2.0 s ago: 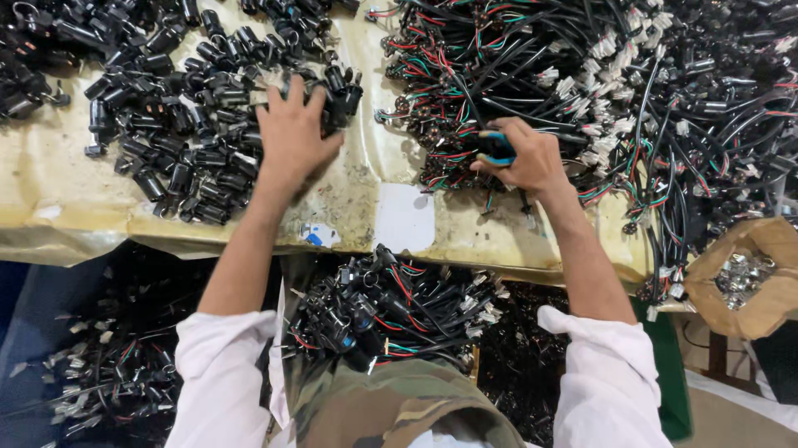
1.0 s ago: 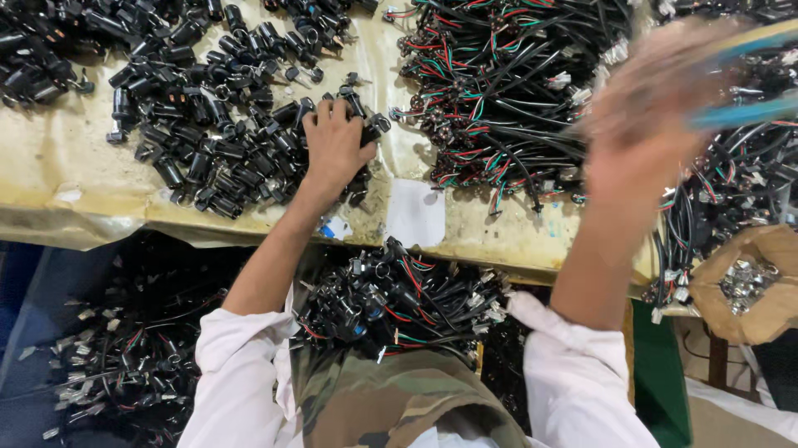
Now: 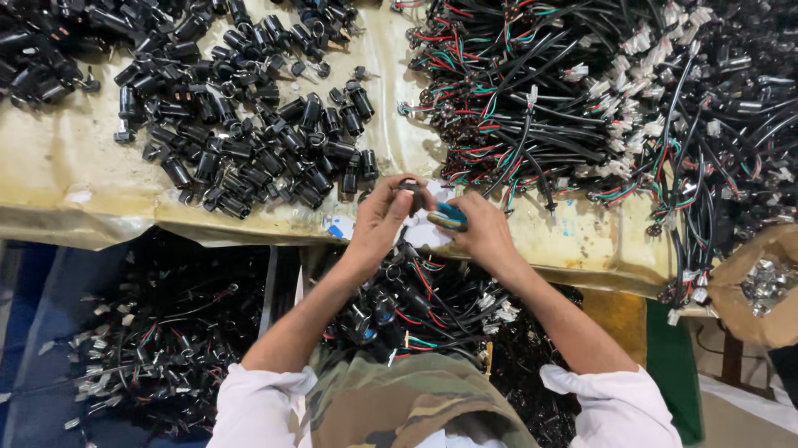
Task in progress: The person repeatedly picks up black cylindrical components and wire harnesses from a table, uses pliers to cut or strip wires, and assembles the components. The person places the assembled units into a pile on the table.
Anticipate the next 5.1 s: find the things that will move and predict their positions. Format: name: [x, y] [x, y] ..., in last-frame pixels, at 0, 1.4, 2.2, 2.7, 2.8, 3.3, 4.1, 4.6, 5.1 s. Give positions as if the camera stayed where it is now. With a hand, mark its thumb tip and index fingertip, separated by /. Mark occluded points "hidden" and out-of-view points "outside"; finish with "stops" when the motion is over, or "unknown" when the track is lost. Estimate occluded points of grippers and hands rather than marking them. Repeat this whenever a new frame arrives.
blue-handled pliers: [449, 218] [468, 287] [571, 302] [625, 120] [627, 154] [428, 229] [451, 271] [553, 303] [474, 164]
black cylindrical switch: [408, 192] [425, 287] [458, 316] hidden hidden hidden hidden hidden hidden
black cylindrical switch: [368, 164] [368, 164] [368, 164] [368, 164] [368, 164] [394, 196] [409, 279] [454, 339] hidden
black wire harness: [520, 147] [476, 223] [482, 243] hidden hidden hidden hidden hidden hidden
black wire harness: hidden hidden hidden hidden [595, 150] [494, 148] [446, 207] [497, 262] hidden
left hand: [407, 204]/[422, 192] [440, 320]/[442, 300] [466, 342]/[462, 320] [407, 257]/[399, 230] [393, 180]/[369, 176] [410, 210]/[395, 180] [428, 297]/[424, 279] [474, 351]/[457, 334] [406, 381]/[440, 346]
right hand: [454, 233]/[452, 205] [457, 305]/[454, 283] [588, 292]/[539, 297] [611, 91]/[628, 81] [609, 137]/[599, 137] [436, 232]/[431, 216] [416, 273]/[431, 254] [565, 306]/[521, 325] [473, 159]/[480, 153]

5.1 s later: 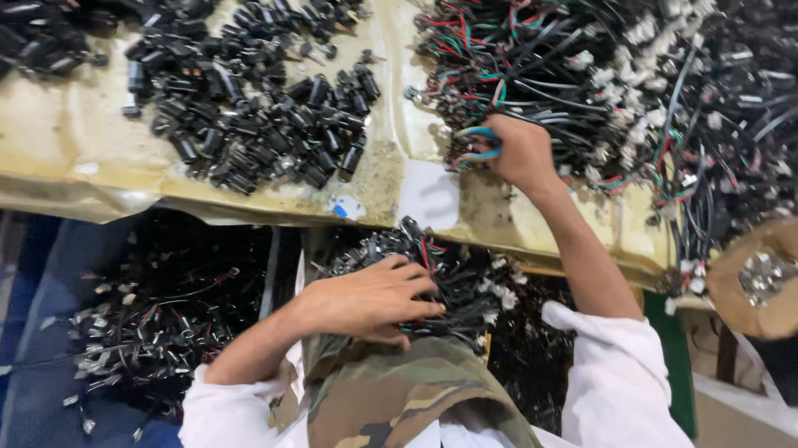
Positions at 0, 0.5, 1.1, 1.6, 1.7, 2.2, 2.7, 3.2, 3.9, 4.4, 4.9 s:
blue-handled pliers: [480, 144] [448, 197] [506, 203] [485, 240] [486, 240] [484, 267] [557, 289] [511, 96] [438, 192] [588, 253] [544, 266]
black cylindrical switch: [350, 159] [369, 157] [413, 216] [428, 244] [427, 241] [434, 271] [460, 308] hidden hidden hidden hidden
black cylindrical switch: hidden [368, 81] [368, 81] [368, 81] [368, 81] [368, 81] [368, 81] [368, 81] [380, 81] [434, 231] [445, 255]
black wire harness: hidden [498, 161] [485, 186] [444, 182] [447, 182] [460, 188] [466, 227] hidden hidden hidden hidden
black wire harness: hidden hidden hidden hidden hidden hidden hidden hidden [523, 215] [560, 174] [484, 206]
left hand: [409, 350]/[443, 316] [376, 168]/[364, 146] [437, 231]/[443, 209] [443, 267]/[442, 250] [442, 261]/[446, 242] [451, 299]/[446, 279] [461, 325]/[442, 309] [397, 352]/[430, 329] [380, 100]/[381, 72] [452, 252]/[453, 236] [463, 269]/[456, 254]
right hand: [479, 139]/[486, 133] [432, 206]/[445, 192] [471, 202]/[480, 195] [440, 233]/[450, 223] [449, 241]/[451, 226] [461, 279]/[463, 261] [603, 331]/[532, 304] [465, 105]/[491, 105] [446, 201]/[444, 184] [499, 251]/[526, 233] [524, 261]/[519, 253]

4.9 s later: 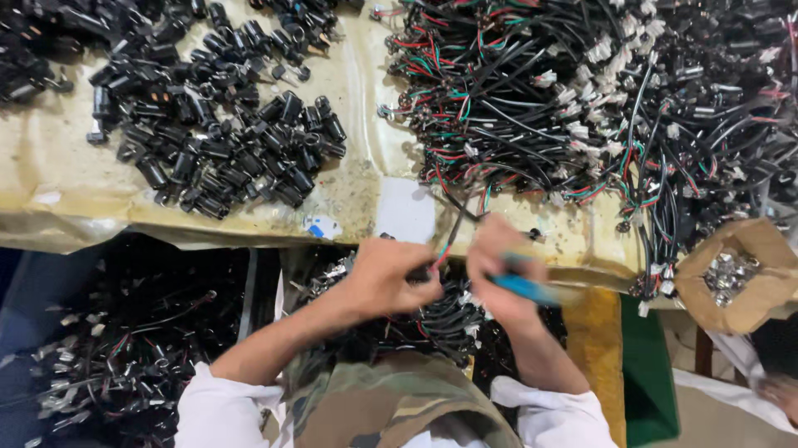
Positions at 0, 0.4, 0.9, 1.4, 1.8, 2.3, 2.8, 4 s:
blue-handled pliers: [516, 281] [548, 271] [563, 275] [567, 278] [494, 226] [490, 173] [491, 169] [388, 208]
black cylindrical switch: [419, 274] [452, 306] [461, 315] [468, 318] [348, 197] [324, 194] [379, 283] hidden
black wire harness: [458, 221] [483, 244] [481, 255] [473, 262] [404, 199] [399, 178] [447, 261] hidden
left hand: [440, 285]/[432, 270] [457, 340]/[436, 314] [464, 347]/[446, 324] [474, 347]/[450, 327] [361, 206]/[369, 186] [359, 206]/[370, 198] [386, 302]/[396, 300] [329, 165]/[339, 138]
right hand: [496, 278]/[492, 268] [593, 281]/[527, 304] [622, 276]/[550, 305] [605, 287]/[547, 311] [481, 207]/[487, 209] [496, 168]/[501, 157] [487, 169]/[499, 154] [382, 222]/[398, 206]

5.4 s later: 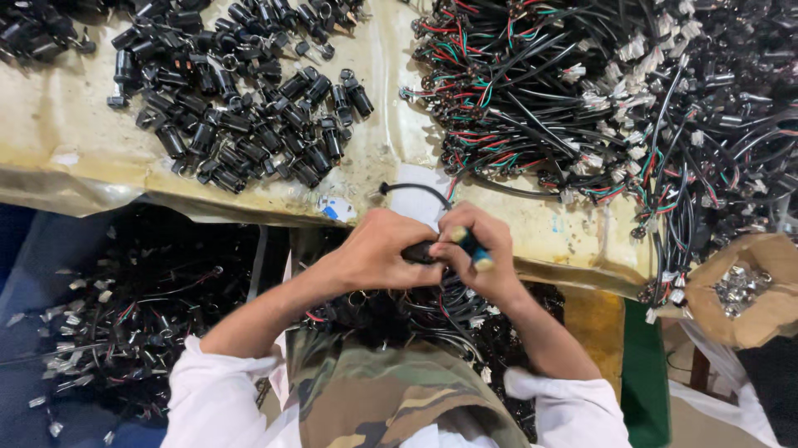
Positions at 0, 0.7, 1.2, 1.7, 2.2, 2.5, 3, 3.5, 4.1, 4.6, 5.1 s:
blue-handled pliers: [470, 246] [629, 292] [440, 210] [452, 201] [628, 287] [494, 264] [571, 326] [495, 112] [421, 190] [429, 200] [472, 246]
black cylindrical switch: [420, 251] [417, 349] hidden hidden hidden hidden hidden hidden hidden hidden hidden
black cylindrical switch: [359, 100] [359, 100] [361, 102] [398, 184] [432, 259] [443, 270] [464, 321] hidden hidden hidden hidden
black cylindrical switch: hidden hidden hidden [329, 111] [329, 111] [329, 111] [329, 111] [329, 111] [331, 108] [394, 176] [423, 264]
black wire harness: [424, 189] [483, 305] hidden hidden hidden hidden hidden hidden hidden hidden hidden
black wire harness: hidden hidden hidden [508, 156] [544, 163] [429, 211] [470, 241] hidden hidden hidden hidden
black wire harness: hidden hidden hidden hidden hidden hidden hidden hidden [487, 144] [490, 142] [439, 171]
left hand: [435, 277]/[430, 259] [427, 376]/[450, 349] [356, 114]/[382, 92] [424, 194]/[403, 165] [452, 279]/[458, 260] [453, 298]/[448, 276] [477, 335]/[455, 313] [402, 342]/[433, 311] [329, 122]/[333, 96] [415, 192]/[401, 163] [437, 282]/[435, 263]
right hand: [429, 242]/[445, 236] [582, 322]/[576, 309] [439, 225]/[439, 206] [450, 212]/[452, 192] [525, 255]/[544, 243] [455, 259]/[466, 251] [591, 345]/[530, 328] [495, 105]/[494, 89] [415, 201]/[420, 186] [435, 207]/[434, 188] [432, 260]/[445, 244]

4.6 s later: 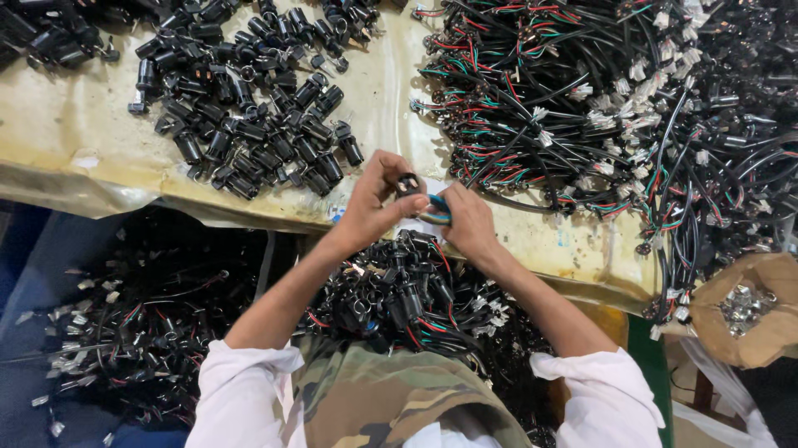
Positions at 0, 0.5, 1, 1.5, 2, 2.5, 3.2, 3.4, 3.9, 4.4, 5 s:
blue-handled pliers: [436, 210] [480, 256] [580, 309] [477, 180] [652, 193] [434, 206] [471, 252] [591, 301] [573, 288] [503, 196] [501, 204]
black cylindrical switch: [407, 185] [432, 272] [468, 325] hidden hidden hidden hidden hidden hidden hidden hidden
black cylindrical switch: [350, 149] [350, 149] [350, 149] [350, 149] [351, 153] [399, 201] [423, 264] [444, 299] [469, 325] hidden hidden
black wire harness: [499, 156] [450, 182] [478, 251] hidden hidden hidden hidden hidden hidden hidden hidden
black wire harness: hidden hidden hidden hidden [591, 176] [496, 149] [430, 197] [455, 227] [459, 258] hidden hidden
left hand: [425, 202]/[412, 173] [444, 290]/[443, 272] [483, 344]/[462, 325] [396, 345]/[428, 323] [350, 166]/[373, 134] [424, 216]/[400, 182] [440, 287]/[435, 266] [456, 306]/[451, 287] [475, 342]/[462, 321] [414, 352]/[441, 331] [331, 205]/[346, 176]
right hand: [442, 217]/[442, 198] [440, 269]/[453, 253] [622, 338]/[548, 331] [476, 183]/[486, 175] [627, 171]/[616, 169] [437, 219]/[443, 201] [432, 259]/[450, 248] [564, 320]/[531, 293] [599, 284]/[552, 309] [494, 196]/[501, 179] [489, 206]/[495, 186]

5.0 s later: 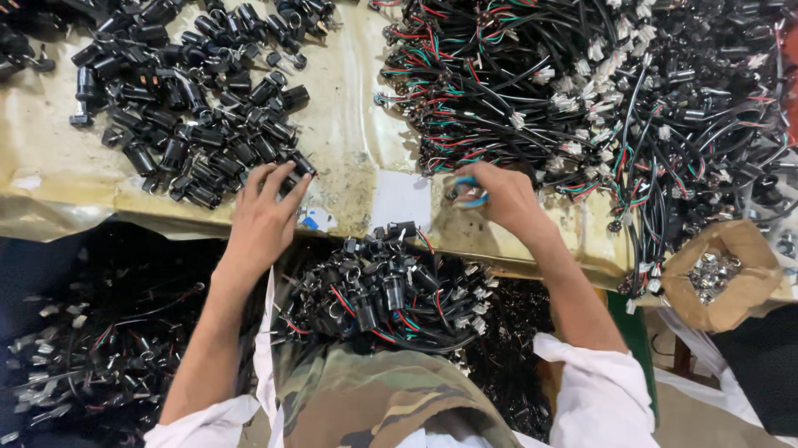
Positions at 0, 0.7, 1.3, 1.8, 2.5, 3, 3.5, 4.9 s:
blue-handled pliers: [471, 192] [479, 182] [460, 182] [386, 192] [478, 218] [531, 290] [562, 303] [504, 201]
black cylindrical switch: [287, 182] [299, 194] [353, 207] [360, 211] [373, 248] [407, 287] [442, 318] hidden
black wire harness: hidden hidden [459, 143] [456, 151] [451, 164] [395, 234] [418, 252] hidden
bundle of wired switches: [387, 289] [387, 289] [387, 289] [387, 289] [387, 289] [387, 289] [387, 289] [405, 318]
left hand: [296, 207]/[309, 177] [290, 205]/[308, 176] [371, 221]/[350, 193] [370, 222]/[367, 193] [397, 264]/[397, 241] [425, 301]/[419, 279] [448, 330]/[437, 312] [482, 328]/[467, 263]
right hand: [460, 195]/[463, 174] [484, 188]/[479, 172] [456, 175]/[454, 166] [397, 204]/[385, 179] [414, 228]/[424, 211] [466, 298]/[467, 277] [577, 324]/[521, 317] [461, 366]/[447, 360]

